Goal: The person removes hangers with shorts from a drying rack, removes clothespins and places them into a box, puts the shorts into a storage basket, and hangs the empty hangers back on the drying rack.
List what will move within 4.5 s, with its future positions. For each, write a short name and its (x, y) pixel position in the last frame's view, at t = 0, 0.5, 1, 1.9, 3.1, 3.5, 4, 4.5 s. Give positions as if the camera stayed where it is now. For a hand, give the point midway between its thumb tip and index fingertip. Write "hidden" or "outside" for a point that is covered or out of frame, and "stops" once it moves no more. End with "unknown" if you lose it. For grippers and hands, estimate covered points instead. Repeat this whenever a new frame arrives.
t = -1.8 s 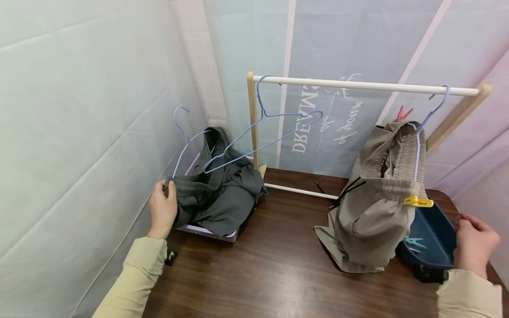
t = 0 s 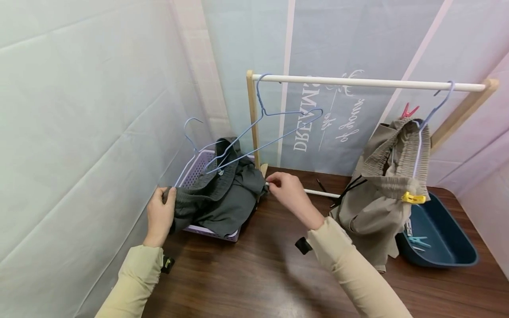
dark grey shorts: (220, 196) (219, 196) (226, 208) (221, 208) (219, 199) stops
light blue wire hanger: (197, 154) (202, 155) (222, 158) (226, 158) (214, 163) (209, 163) (202, 167) (205, 174)
left hand: (173, 190) (183, 189) (201, 196) (198, 195) (183, 196) (171, 197) (163, 200) (173, 208)
right hand: (272, 182) (247, 182) (215, 188) (214, 184) (250, 163) (253, 159) stops

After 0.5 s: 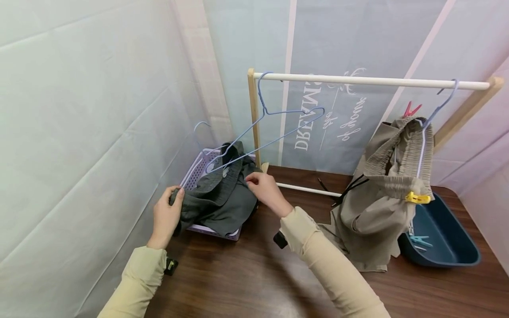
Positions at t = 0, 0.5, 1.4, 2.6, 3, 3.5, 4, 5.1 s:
dark grey shorts: (220, 196) (227, 208) (222, 209) (220, 199) stops
light blue wire hanger: (203, 155) (223, 158) (227, 158) (215, 162) (209, 162) (203, 166) (205, 174) (189, 173)
left hand: (183, 189) (201, 196) (198, 195) (184, 196) (171, 197) (163, 200) (174, 208) (163, 200)
right hand: (248, 182) (216, 188) (215, 184) (251, 163) (254, 159) stops

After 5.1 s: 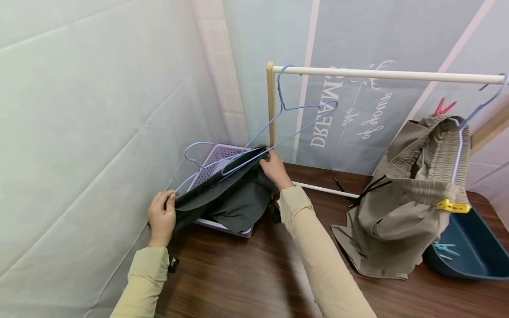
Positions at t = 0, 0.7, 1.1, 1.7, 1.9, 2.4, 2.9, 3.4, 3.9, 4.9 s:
dark grey shorts: (231, 194) (229, 194) (228, 195) (228, 199) (229, 198) (228, 196) (232, 200) (235, 207) stops
light blue wire hanger: (203, 168) (202, 171) (203, 172) (195, 168) (189, 160) (192, 146) (208, 140) (215, 142) (217, 142) (212, 135)
left hand: (176, 195) (177, 196) (177, 198) (172, 195) (171, 192) (184, 181) (204, 174) (219, 186) (224, 189) (215, 186)
right hand: (268, 152) (267, 153) (275, 152) (274, 158) (269, 160) (259, 163) (234, 173) (222, 179) (219, 183) (220, 173)

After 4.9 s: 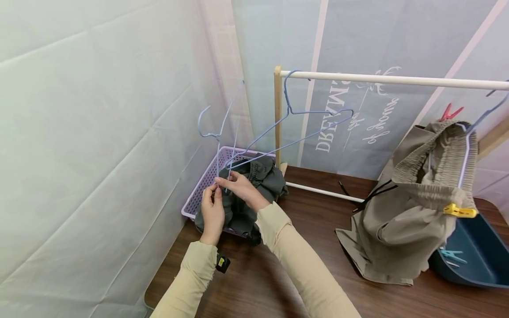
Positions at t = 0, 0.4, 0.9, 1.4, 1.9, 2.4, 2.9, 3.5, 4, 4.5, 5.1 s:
dark grey shorts: (241, 208) (240, 206) (239, 196) (244, 195) (246, 195) (240, 195) (239, 197) (234, 190) stops
light blue wire hanger: (220, 138) (206, 131) (207, 133) (210, 129) (227, 123) (215, 113) (216, 105) (219, 98) (202, 83) (184, 73) (217, 82)
left hand: (221, 188) (212, 180) (206, 179) (201, 176) (206, 165) (197, 158) (197, 151) (198, 143) (194, 135) (196, 132) (206, 136)
right hand: (227, 175) (233, 180) (263, 191) (349, 148) outside outside outside outside stops

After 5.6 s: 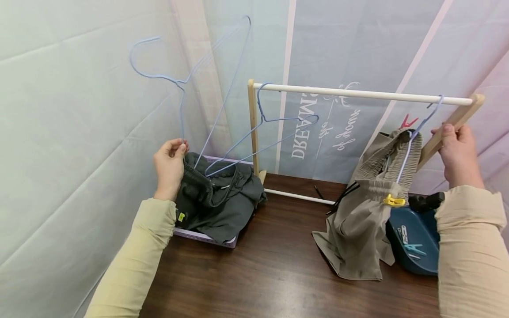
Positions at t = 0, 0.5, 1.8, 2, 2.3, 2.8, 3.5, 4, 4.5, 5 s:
light blue wire hanger: (185, 86) (150, 61) (289, 136) (289, 133) (285, 125) stops
left hand: (186, 142) (184, 126) (245, 166) (247, 165) (249, 160) (253, 158) (254, 158) (302, 170) (358, 181) (387, 175)

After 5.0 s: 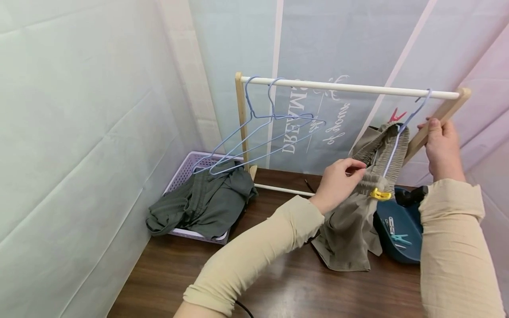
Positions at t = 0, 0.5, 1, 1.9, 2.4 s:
lavender-blue wire hanger: (400, 131) (399, 131) (396, 127) (380, 125) (359, 124)
khaki shorts: (356, 203) (356, 213) (355, 205) (349, 203) (346, 204)
yellow clothespin: (381, 194) (382, 195) (360, 188) (339, 187) (335, 194)
red clothespin: (395, 116) (395, 116) (400, 116) (393, 116) (367, 113)
left hand: (374, 169) (394, 175) (381, 169) (361, 164) (358, 162)

